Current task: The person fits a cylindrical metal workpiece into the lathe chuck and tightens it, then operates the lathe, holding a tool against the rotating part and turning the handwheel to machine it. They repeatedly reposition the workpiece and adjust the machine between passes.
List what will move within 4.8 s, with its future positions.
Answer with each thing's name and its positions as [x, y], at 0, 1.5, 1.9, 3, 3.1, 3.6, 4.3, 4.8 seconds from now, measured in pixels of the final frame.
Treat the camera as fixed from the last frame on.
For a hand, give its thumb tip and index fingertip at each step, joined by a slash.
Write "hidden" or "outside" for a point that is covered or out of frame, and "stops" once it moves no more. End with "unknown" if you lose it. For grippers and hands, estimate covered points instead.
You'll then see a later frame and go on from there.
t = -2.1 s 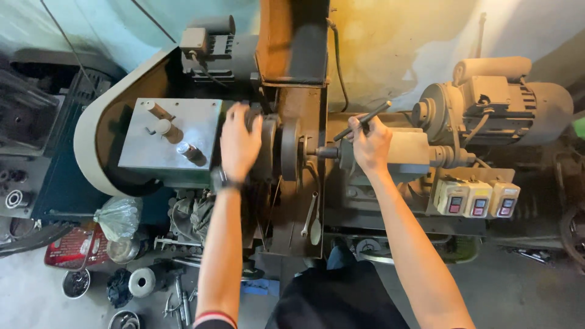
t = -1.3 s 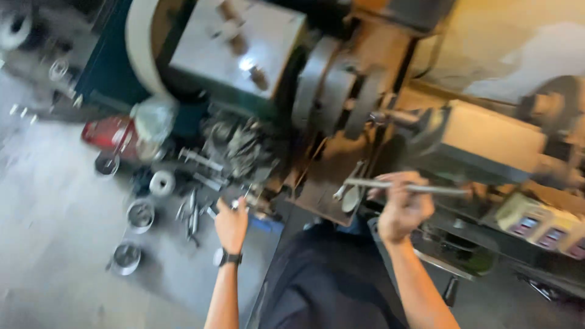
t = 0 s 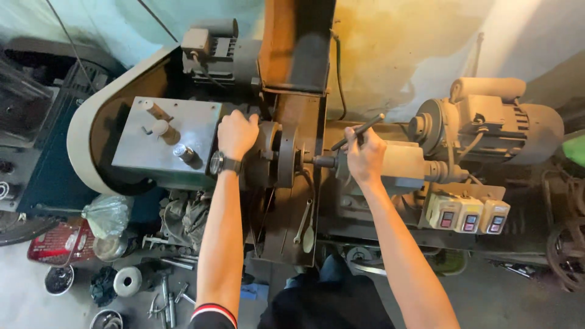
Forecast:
metal rod: [357, 133] [316, 215] [272, 246] [359, 127] [357, 127] [356, 129] [375, 177] [270, 258]
round lathe chuck: [260, 154] [212, 159] [212, 159] [256, 151] [253, 150] [258, 157] [246, 146] [246, 146]
lathe handwheel with crank handle: hidden [207, 270] [209, 277] [231, 283] [231, 283] [231, 283] [210, 269] [210, 272]
left hand: [255, 115]/[240, 122] [204, 263]/[180, 271] [207, 270]/[188, 277] [248, 130]/[235, 124] [245, 161]/[226, 148] [253, 122]/[238, 110] [211, 259]/[202, 255] [211, 269]/[191, 276]
right hand: [348, 127]/[350, 132] [308, 211]/[304, 212] [261, 250]/[257, 247] [350, 123]/[349, 128] [349, 123]/[349, 127] [346, 126]/[347, 130] [377, 171]/[372, 174] [258, 263]/[255, 259]

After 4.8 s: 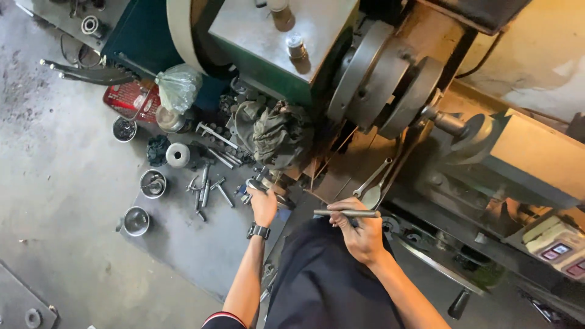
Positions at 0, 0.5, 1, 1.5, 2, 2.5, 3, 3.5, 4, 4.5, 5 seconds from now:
metal rod: [347, 214] [538, 151] [540, 118] [529, 116] [536, 120] [551, 151] [352, 203] [547, 121] [534, 113] [532, 114] [538, 115]
round lathe chuck: [372, 79] [372, 79] [373, 94] [367, 92] [385, 92] [379, 80] [379, 80] [379, 80] [380, 92] [383, 92] [396, 88]
lathe handwheel with crank handle: [271, 194] [281, 198] [337, 227] [337, 227] [337, 227] [280, 188] [276, 192] [366, 245] stops
left hand: [269, 189]/[249, 187] [281, 174]/[263, 172] [396, 47]/[375, 49] [336, 154]/[331, 134] [382, 73]/[370, 56] [276, 180]/[265, 172] [273, 187]/[261, 190] [319, 162]/[312, 146] [393, 50]/[375, 41] [347, 126]/[339, 108] [380, 87]/[369, 61]
right hand: [333, 212]/[331, 207] [537, 142]/[525, 146] [534, 107]/[525, 110] [521, 106]/[513, 111] [529, 109]/[522, 114] [567, 142]/[554, 149] [338, 202]/[335, 200] [550, 112]/[543, 111] [532, 102]/[521, 107] [527, 102]/[517, 108] [531, 106]/[522, 109]

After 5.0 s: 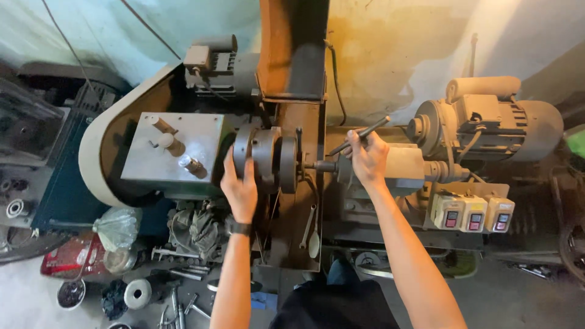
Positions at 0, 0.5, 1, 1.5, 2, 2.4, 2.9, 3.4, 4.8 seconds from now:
metal rod: [359, 136] [342, 203] [292, 242] [356, 136] [354, 138] [354, 139] [356, 141] [362, 140] [356, 128]
round lathe chuck: [257, 157] [239, 160] [239, 160] [254, 161] [257, 161] [257, 166] stops
left hand: [250, 160]/[233, 146] [211, 278]/[192, 284] [219, 273]/[199, 282] [256, 164]/[245, 147] [249, 157]/[235, 144] [246, 190]/[231, 180] [250, 178]/[231, 165] [253, 138]/[245, 131] [258, 214]/[239, 202]
right hand: [351, 133]/[350, 136] [333, 198]/[330, 198] [277, 245]/[274, 244] [350, 132]/[349, 135] [345, 134]/[345, 138] [345, 135]/[346, 139] [348, 137]/[347, 141] [355, 134]/[351, 140] [349, 128]/[351, 129]

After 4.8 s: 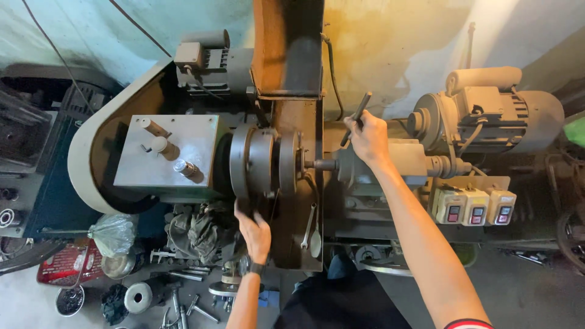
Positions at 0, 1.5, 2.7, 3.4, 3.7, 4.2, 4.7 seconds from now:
metal rod: [356, 119] [270, 283] [357, 125] [355, 128] [357, 126] [358, 140] [276, 270]
round lathe chuck: [254, 162] [232, 157] [255, 160] [254, 162] [257, 159] [234, 167] [234, 167]
lathe handwheel with crank handle: [230, 290] [217, 282] [246, 296] [246, 296] [246, 296] [246, 296] [210, 292]
left hand: [256, 210]/[235, 199] [217, 279]/[199, 287] [253, 122]/[239, 123] [241, 178]/[227, 170] [250, 130]/[234, 124] [229, 265]/[222, 256] [216, 280]/[201, 287]
right hand: [349, 118]/[351, 119] [257, 290]/[256, 286] [349, 122]/[347, 127] [348, 123]/[347, 128] [349, 122]/[348, 127] [362, 137]/[356, 137] [267, 276]/[262, 274]

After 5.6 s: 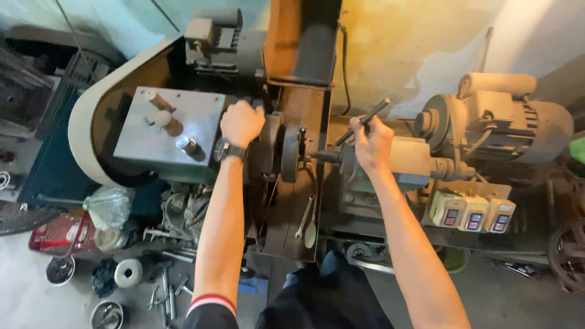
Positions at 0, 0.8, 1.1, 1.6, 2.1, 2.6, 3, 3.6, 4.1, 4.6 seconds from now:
metal rod: [363, 122] [360, 127] [363, 125] [363, 127] [318, 99] [335, 91] [359, 116] [360, 115] [391, 124] [272, 253]
lathe handwheel with crank handle: [241, 272] [241, 272] [241, 272] [241, 272] [241, 272] [241, 272] [241, 272] [241, 272] [241, 272] [201, 273]
left hand: [262, 108]/[245, 112] [257, 125]/[247, 114] [255, 149]/[243, 138] [258, 136]/[245, 122] [264, 114]/[248, 121] [262, 113]/[246, 120] [256, 185]/[237, 174] [254, 126]/[240, 116] [219, 240]/[213, 233] [210, 264]/[194, 272]
right hand: [355, 118]/[354, 123] [352, 121]/[353, 126] [355, 120]/[355, 125] [355, 123]/[354, 127] [311, 96]/[314, 103] [326, 93]/[324, 97] [351, 116]/[353, 117] [352, 116]/[353, 117] [395, 118]/[390, 117] [263, 257]/[258, 253]

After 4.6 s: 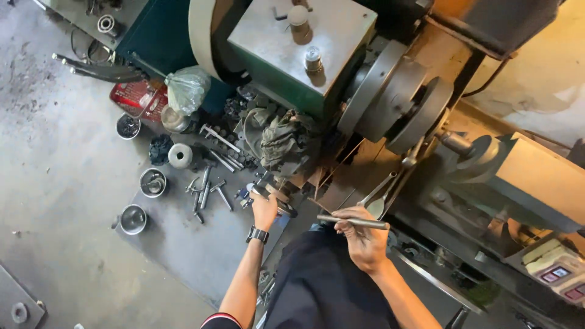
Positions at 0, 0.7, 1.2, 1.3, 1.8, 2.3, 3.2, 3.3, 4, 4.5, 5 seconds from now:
metal rod: [353, 222] [555, 139] [544, 139] [544, 140] [542, 138] [545, 141] [363, 216] [430, 215] [552, 138] [546, 137] [546, 138]
round lathe chuck: [382, 92] [382, 92] [394, 110] [391, 109] [394, 112] [391, 100] [391, 100] [391, 100] [393, 108] [402, 106] [403, 104]
lathe handwheel with crank handle: [273, 201] [382, 249] [382, 249] [382, 249] [382, 249] [382, 249] [282, 204] [288, 207] [410, 247] stops
left hand: [271, 193]/[254, 192] [395, 145]/[392, 120] [397, 93]/[387, 73] [372, 129]/[361, 105] [419, 69]/[407, 52] [336, 173]/[331, 159] [269, 189]/[257, 192] [275, 185]/[253, 188] [407, 72]/[389, 61] [370, 132]/[357, 108] [385, 114]/[375, 89]
right hand: [341, 221]/[339, 215] [555, 130]/[543, 135] [539, 129]/[527, 134] [538, 128]/[527, 133] [537, 128]/[526, 133] [543, 131]/[530, 135] [354, 215]/[348, 213] [418, 210]/[409, 206] [548, 127]/[536, 131] stops

